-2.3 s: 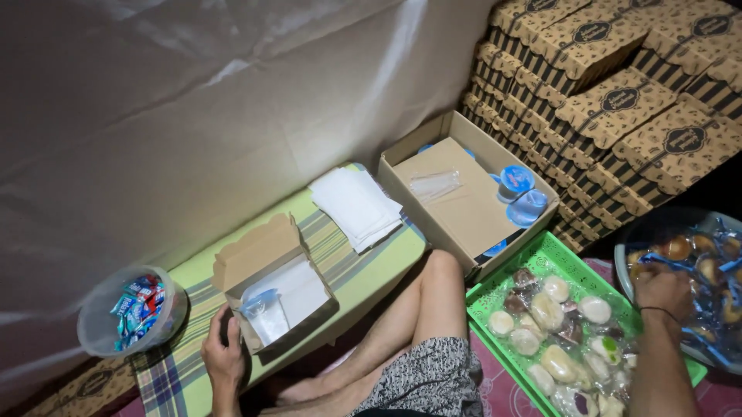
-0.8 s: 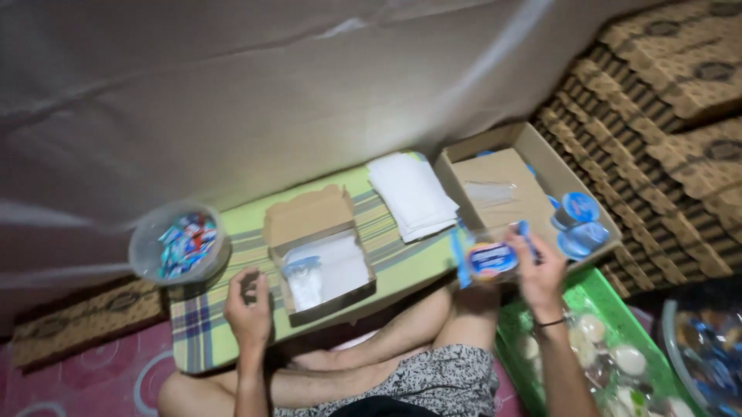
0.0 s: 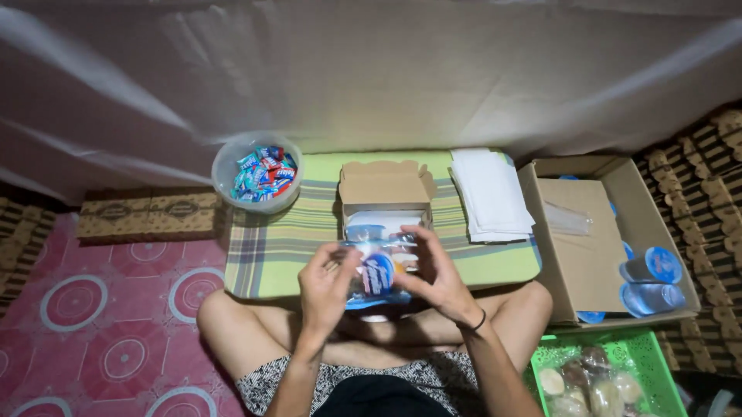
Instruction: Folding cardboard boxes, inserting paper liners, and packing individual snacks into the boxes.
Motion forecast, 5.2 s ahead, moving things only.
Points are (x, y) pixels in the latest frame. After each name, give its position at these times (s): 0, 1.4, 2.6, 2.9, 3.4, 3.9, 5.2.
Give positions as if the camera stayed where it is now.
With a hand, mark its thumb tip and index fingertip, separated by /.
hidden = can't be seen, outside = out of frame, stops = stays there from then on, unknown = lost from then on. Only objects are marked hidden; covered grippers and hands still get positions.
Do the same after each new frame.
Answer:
blue Susu Vanila bread packet: (377, 273) (385, 279) (393, 227) (394, 223) (397, 224) (394, 221) (399, 226)
left hand: (360, 254)/(358, 248) (356, 251)/(369, 252) (380, 237)/(383, 209) (377, 231)/(383, 205) (381, 240)/(388, 218) (383, 241)/(383, 218) (343, 231)/(334, 212)
right hand: (390, 280)/(401, 224) (417, 250)/(415, 228) (415, 233)/(415, 208) (413, 230)/(411, 208) (416, 231)/(407, 223) (416, 225)/(414, 220) (430, 234)/(430, 223)

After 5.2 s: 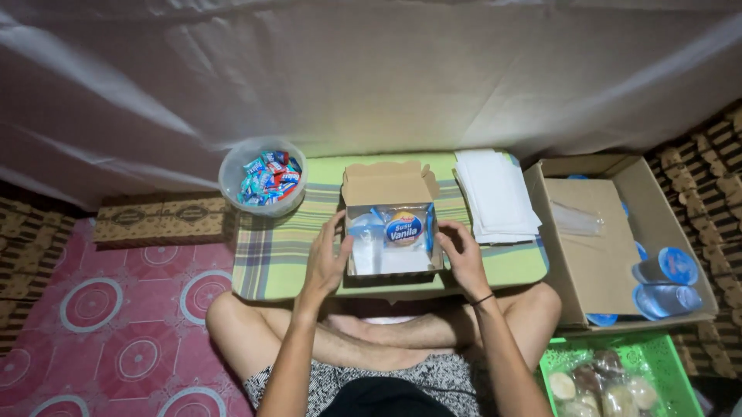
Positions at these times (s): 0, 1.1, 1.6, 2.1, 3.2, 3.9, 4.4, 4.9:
round cream cake in clear wrapper: (562, 385) (562, 385) (565, 377) (583, 364) (414, 255) (414, 264) stops
left hand: (352, 230)/(343, 211) (351, 240)/(345, 222) (350, 237)/(349, 222) (348, 235)/(347, 220) (400, 267)/(392, 251) (389, 272)/(388, 249) (390, 265)/(391, 255) (383, 269)/(386, 258)
right hand: (439, 235)/(439, 224) (586, 367)/(597, 364) (557, 388)/(563, 369) (585, 370)/(589, 352) (439, 257)/(424, 224) (450, 241)/(442, 242) stops

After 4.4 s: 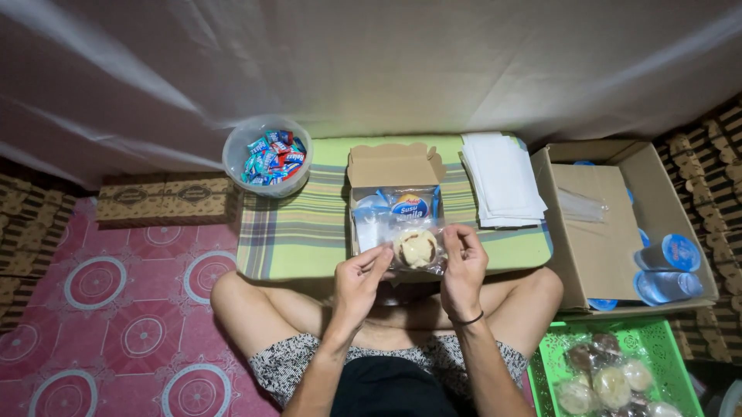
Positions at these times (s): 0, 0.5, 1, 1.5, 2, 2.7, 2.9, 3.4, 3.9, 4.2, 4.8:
round cream cake in clear wrapper: (416, 248) (413, 248) (404, 253) (398, 250) (421, 240) (413, 238) (409, 236) (414, 234) (413, 233) (411, 237) (412, 243)
left hand: (391, 251)/(392, 241) (384, 254)/(386, 244) (381, 232)/(391, 231) (368, 229)/(345, 202) (410, 269)/(400, 217) (398, 252)/(396, 219) (396, 244)/(391, 218) (388, 249)/(402, 215) (388, 233)/(403, 213) (387, 239)/(405, 215) (391, 231)/(398, 230)
right hand: (450, 227)/(443, 227) (447, 227)/(441, 229) (435, 233)/(455, 214) (414, 264)/(412, 223) (434, 258)/(429, 218) (422, 256)/(424, 221) (422, 259)/(421, 220) (426, 245)/(424, 218) (432, 246)/(428, 211) (429, 245)/(429, 216) (432, 252)/(435, 235)

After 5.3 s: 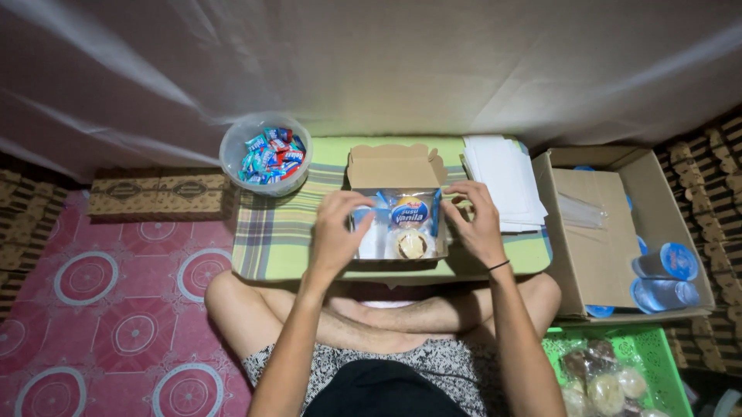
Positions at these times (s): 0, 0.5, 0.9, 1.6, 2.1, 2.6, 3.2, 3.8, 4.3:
small blue and red wrapped candy: hidden hidden hidden hidden hidden (252, 150) (245, 145) (319, 201) (384, 257)
left hand: (372, 216)/(375, 207) (350, 209)/(349, 201) (273, 143)/(273, 135) (273, 151)/(278, 142) (278, 156)/(273, 147) (267, 152)/(263, 141) (252, 140)/(256, 133) (344, 209)/(331, 198) (384, 266)/(372, 251)
right hand: (443, 200)/(445, 189) (448, 203)/(439, 191) (445, 204)/(438, 193) (444, 203)/(435, 192) (443, 204)/(436, 192) (442, 208)/(435, 195) (441, 209)/(433, 197) (438, 222)/(436, 210) (393, 260)/(395, 255)

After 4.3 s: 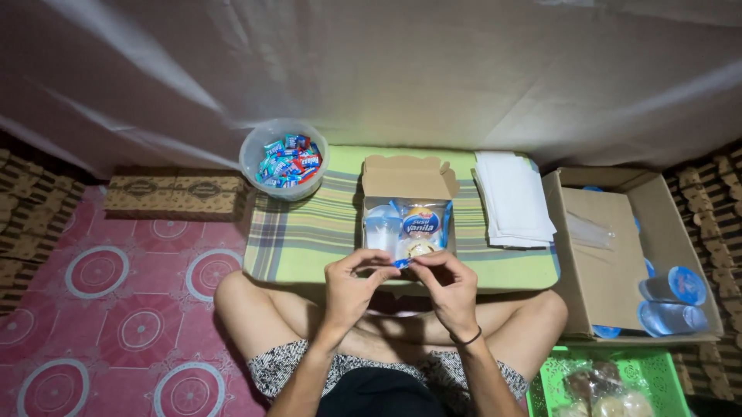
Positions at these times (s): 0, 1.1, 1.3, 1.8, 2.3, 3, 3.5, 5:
small blue and red wrapped candy: (401, 263) (403, 270) (402, 269) (384, 209) (387, 209) (387, 209) (387, 209) hidden
left hand: (403, 272)/(392, 256) (407, 273)/(402, 273) (404, 271)/(400, 276) (367, 209)/(371, 198) (378, 206)/(375, 205) (367, 209)/(370, 164) (371, 191)/(378, 174) (362, 207)/(369, 177)
right hand: (411, 266)/(414, 261) (401, 281)/(408, 273) (406, 277)/(407, 269) (431, 255)/(427, 244) (436, 258)/(431, 249) (436, 258)/(430, 249) (436, 258)/(431, 249) (465, 216)/(477, 192)

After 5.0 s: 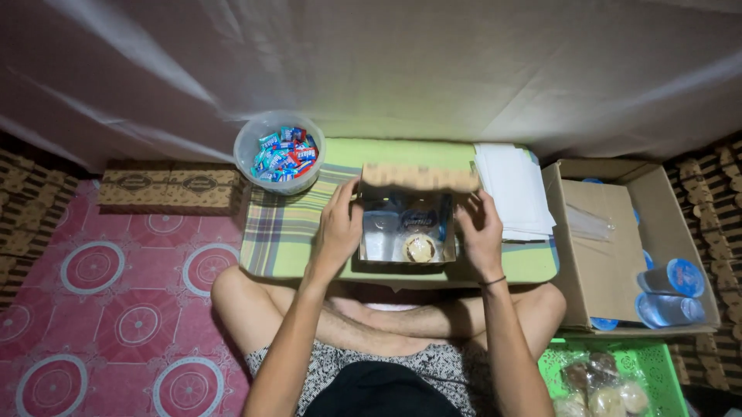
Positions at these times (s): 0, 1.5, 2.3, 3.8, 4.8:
left hand: (354, 204)/(362, 174) (361, 208)/(363, 185) (364, 205)/(369, 183) (409, 260)/(407, 248) (392, 251)/(368, 213)
right hand: (459, 212)/(472, 188) (472, 208)/(466, 183) (473, 214)/(465, 198) (418, 258)/(417, 248) (428, 256)/(452, 216)

